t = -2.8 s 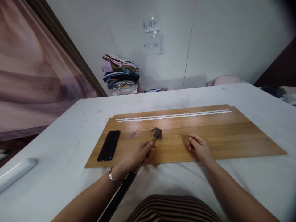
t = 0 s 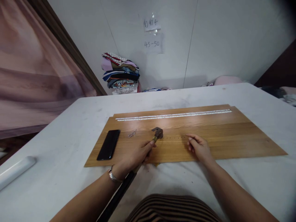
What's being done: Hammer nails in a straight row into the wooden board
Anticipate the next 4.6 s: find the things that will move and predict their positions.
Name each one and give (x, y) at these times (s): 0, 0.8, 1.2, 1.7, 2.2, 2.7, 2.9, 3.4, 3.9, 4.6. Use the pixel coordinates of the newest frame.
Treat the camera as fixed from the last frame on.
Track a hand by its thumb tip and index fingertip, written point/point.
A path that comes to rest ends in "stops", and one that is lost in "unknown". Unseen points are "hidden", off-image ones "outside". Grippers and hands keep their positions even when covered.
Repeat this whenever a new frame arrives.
claw hammer with yellow and black handle: (137, 166) (137, 162) (162, 134) (194, 145) (194, 160) (193, 160) (194, 161) (192, 161) stops
left hand: (153, 141)/(155, 149) (153, 135)/(155, 142) (162, 107)/(166, 112) (165, 121)/(167, 129) (148, 143)/(148, 145) stops
right hand: (188, 138)/(185, 136) (188, 138)/(186, 136) (179, 142)/(176, 132) (179, 135)/(173, 133) (179, 151)/(171, 146) (179, 152)/(170, 147) (180, 152)/(171, 146) (178, 152)/(170, 147) (177, 153)/(169, 148) (176, 154)/(170, 149)

